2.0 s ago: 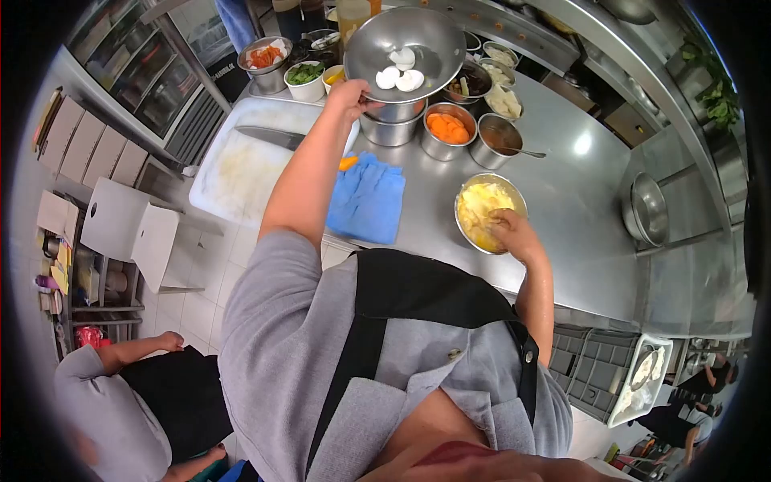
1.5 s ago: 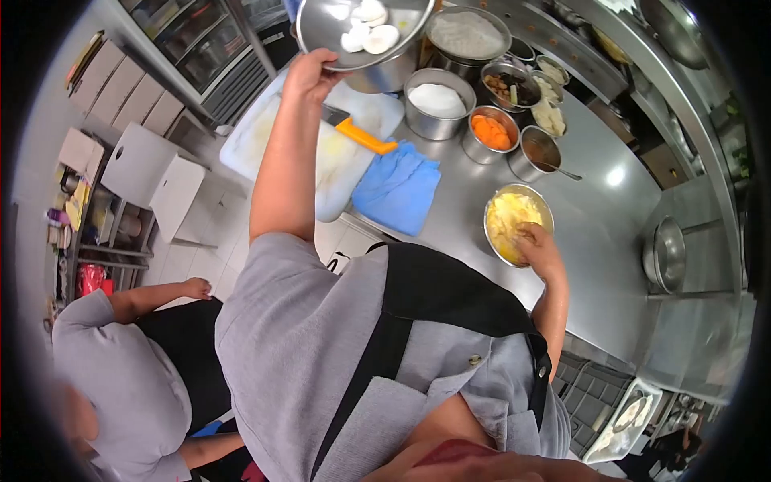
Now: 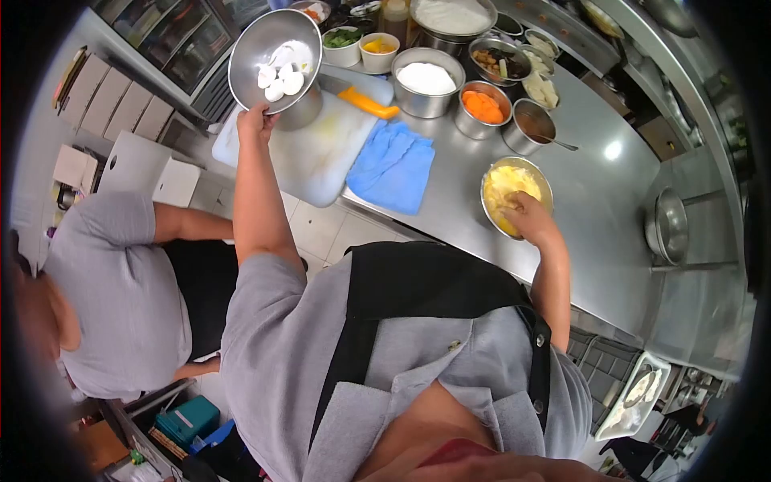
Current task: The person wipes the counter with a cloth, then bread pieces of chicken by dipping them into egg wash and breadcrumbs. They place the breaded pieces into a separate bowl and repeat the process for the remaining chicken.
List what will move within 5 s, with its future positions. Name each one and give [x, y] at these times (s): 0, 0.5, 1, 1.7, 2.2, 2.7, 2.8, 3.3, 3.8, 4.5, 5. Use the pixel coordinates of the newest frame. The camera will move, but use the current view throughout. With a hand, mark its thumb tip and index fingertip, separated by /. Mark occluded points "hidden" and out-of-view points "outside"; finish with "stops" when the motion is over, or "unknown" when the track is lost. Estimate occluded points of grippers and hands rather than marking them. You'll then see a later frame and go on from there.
white paper cover: [425, 78] [425, 78] [417, 68] [436, 75] [429, 76] [426, 49] [447, 53] [438, 55] [351, 87] [351, 99] [351, 99]
left hand: [265, 103]/[265, 104] [403, 65]/[409, 58] [440, 89]/[439, 85] [428, 96]/[430, 94] [424, 66]/[422, 64] [418, 44]/[416, 42] [432, 61]/[431, 55] [420, 54]/[419, 51] [335, 93]/[337, 84] [321, 128]/[314, 123] [422, 184]/[424, 159]
right hand: [506, 212]/[511, 203] [511, 198]/[517, 188] [515, 209]/[521, 200] [516, 205]/[518, 195] [520, 214]/[520, 203] [518, 207]/[518, 200] [516, 207]/[516, 200] [521, 205]/[519, 196] [516, 206]/[515, 198] [523, 210]/[520, 199] [526, 217]/[525, 207]

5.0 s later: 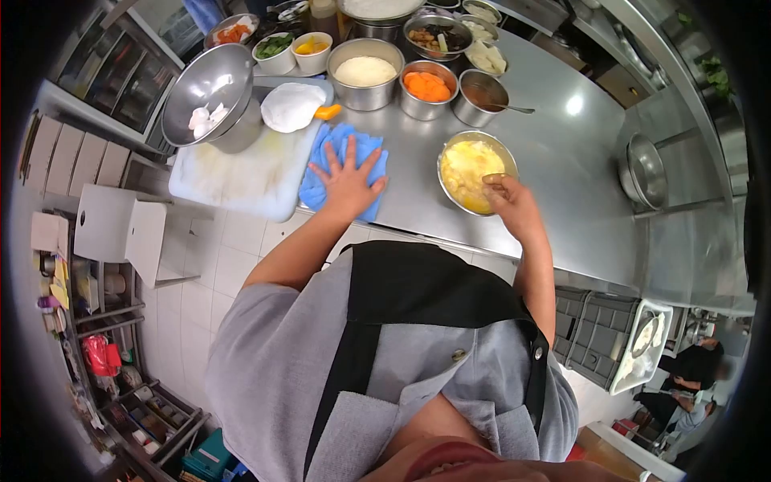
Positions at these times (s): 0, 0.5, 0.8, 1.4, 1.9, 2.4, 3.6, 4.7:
blue cloth: [343, 169] [403, 143] [423, 145] [341, 181] [432, 135] [343, 193] [344, 177] [344, 177]
steel pot of breadcrumbs: [365, 75] [365, 75] [365, 75] [365, 75] [365, 75] [365, 75] [364, 73] [423, 171]
steel bowl of chicken in egg wash: [477, 172] [482, 179] [508, 196] [521, 192] stops
left hand: [377, 179]/[374, 153] [423, 142]/[424, 122] [447, 155]/[455, 140] [345, 178]/[354, 168] [440, 145]/[454, 131] [349, 203]/[359, 185] [341, 71]/[335, 72] [396, 172]/[387, 165]
right hand: [489, 192]/[487, 182] [488, 186]/[492, 180] [510, 192]/[521, 184] [523, 189]/[534, 180] [524, 191]/[536, 180] [523, 192]/[532, 182] [528, 198]/[530, 191] [541, 194]/[540, 185]

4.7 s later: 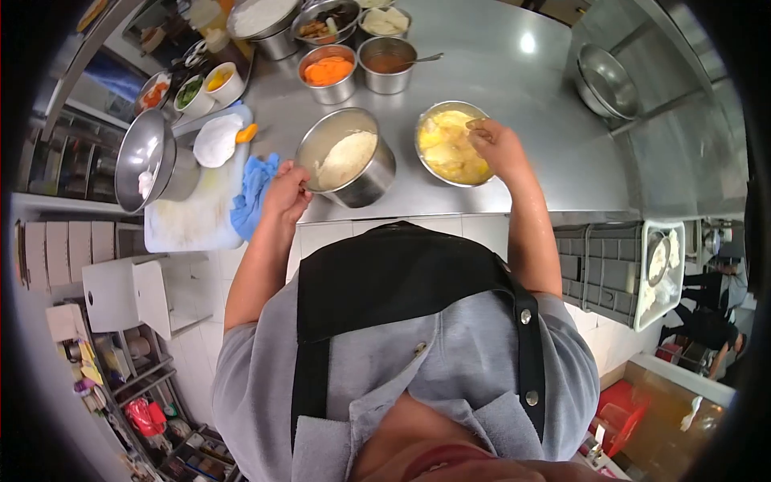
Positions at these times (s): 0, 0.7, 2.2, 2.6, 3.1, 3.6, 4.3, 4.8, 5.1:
steel pot of breadcrumbs: [346, 157] [341, 134] [356, 144] [385, 116] [355, 121] [331, 127] stops
left hand: [310, 169]/[300, 165] [263, 184]/[252, 180] [316, 163]/[307, 134] [349, 132]/[333, 101] [328, 144]/[315, 118] [292, 149]/[277, 141] [276, 176]/[271, 164] [388, 192]/[383, 168] [438, 166]/[425, 136]
right hand: [473, 138]/[471, 129] [468, 158]/[453, 131] [344, 172]/[329, 152] [397, 101]/[388, 84] [468, 131]/[454, 114] [460, 161]/[445, 130] [466, 155]/[465, 120] [457, 146]/[452, 113] [450, 156]/[448, 131]

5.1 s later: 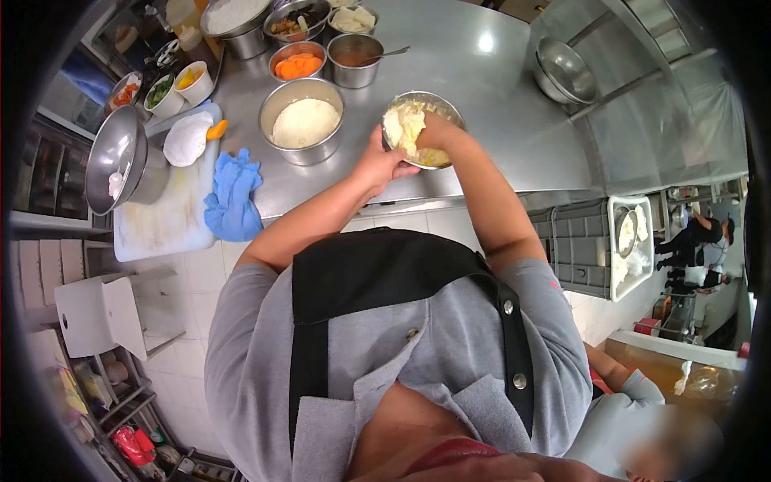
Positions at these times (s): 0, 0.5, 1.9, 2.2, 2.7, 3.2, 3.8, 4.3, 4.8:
left hand: [408, 150]/[393, 124] [395, 150]/[378, 119] [392, 145]/[388, 119] [393, 140]/[390, 118] [389, 139]/[387, 116] [392, 141]/[390, 119] [401, 146]/[388, 119] [393, 148]/[378, 123] [396, 154]/[384, 123]
right hand: [417, 145]/[413, 122] [428, 118]/[416, 86] [404, 156]/[393, 126] [432, 136]/[424, 119] [404, 147]/[402, 136] [430, 136]/[409, 106] [426, 136]/[423, 113] [440, 150]/[428, 123] [436, 131]/[426, 111]

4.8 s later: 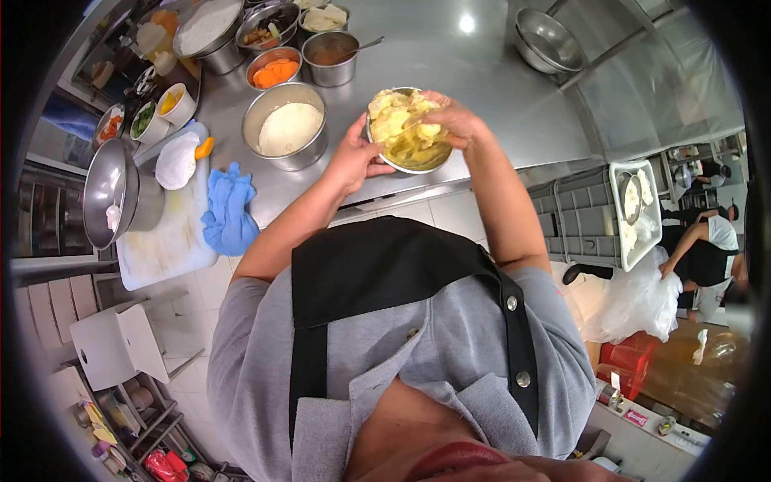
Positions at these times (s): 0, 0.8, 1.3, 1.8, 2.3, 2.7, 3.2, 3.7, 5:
steel bowl of chicken in egg wash: [410, 130] [394, 127] [398, 126] stops
left hand: [383, 147]/[367, 117] [375, 150]/[362, 122] [371, 146]/[355, 120] stops
right hand: [420, 118]/[408, 99] [386, 139]/[373, 123] [407, 127]/[382, 109] [415, 95]/[409, 81] [421, 145]/[391, 113] [407, 128]/[393, 104] [405, 103]/[408, 92] [387, 138]/[378, 116] [400, 117]/[384, 92]

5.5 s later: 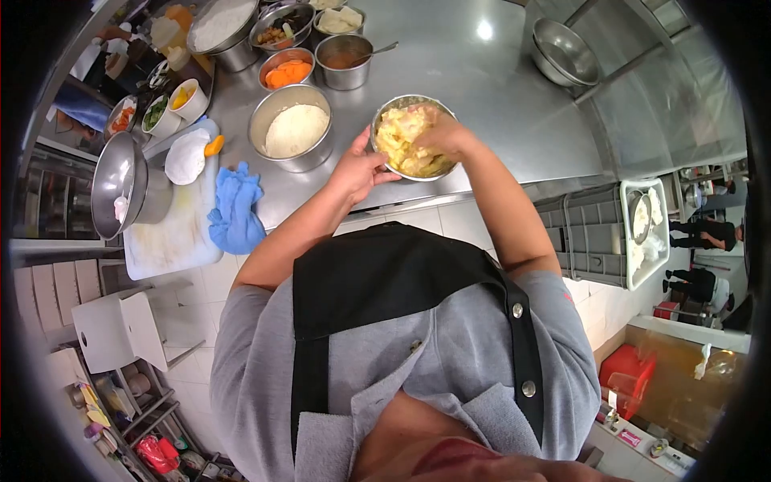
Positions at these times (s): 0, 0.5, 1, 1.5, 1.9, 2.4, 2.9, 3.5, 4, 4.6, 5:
blue cloth: [236, 208] [236, 208] [235, 200] [315, 200] [370, 128] [441, 94] [426, 168] [242, 190] [236, 196] stops
steel bowl of chicken in egg wash: [414, 137] [418, 134] [423, 134] [492, 145] [525, 153] [550, 139] [532, 112] [402, 135] [402, 128] stops
left hand: [387, 156]/[372, 127] [384, 151]/[373, 123] [251, 205]/[229, 198] [322, 220]/[315, 208] [370, 141]/[369, 117] [456, 98]/[445, 80] [418, 181]/[439, 164] [244, 190]/[233, 171] [251, 185]/[248, 167] [284, 209]/[286, 193] [300, 209]/[301, 193]
right hand: [410, 143]/[408, 112] [413, 149]/[409, 137] [427, 152]/[417, 127] [495, 162]/[485, 138] [531, 168]/[523, 144] [556, 150]/[549, 130] [536, 124]/[530, 106] [416, 126]/[407, 117] [395, 149]/[385, 132] [413, 117]/[387, 96] [413, 113]/[399, 95]

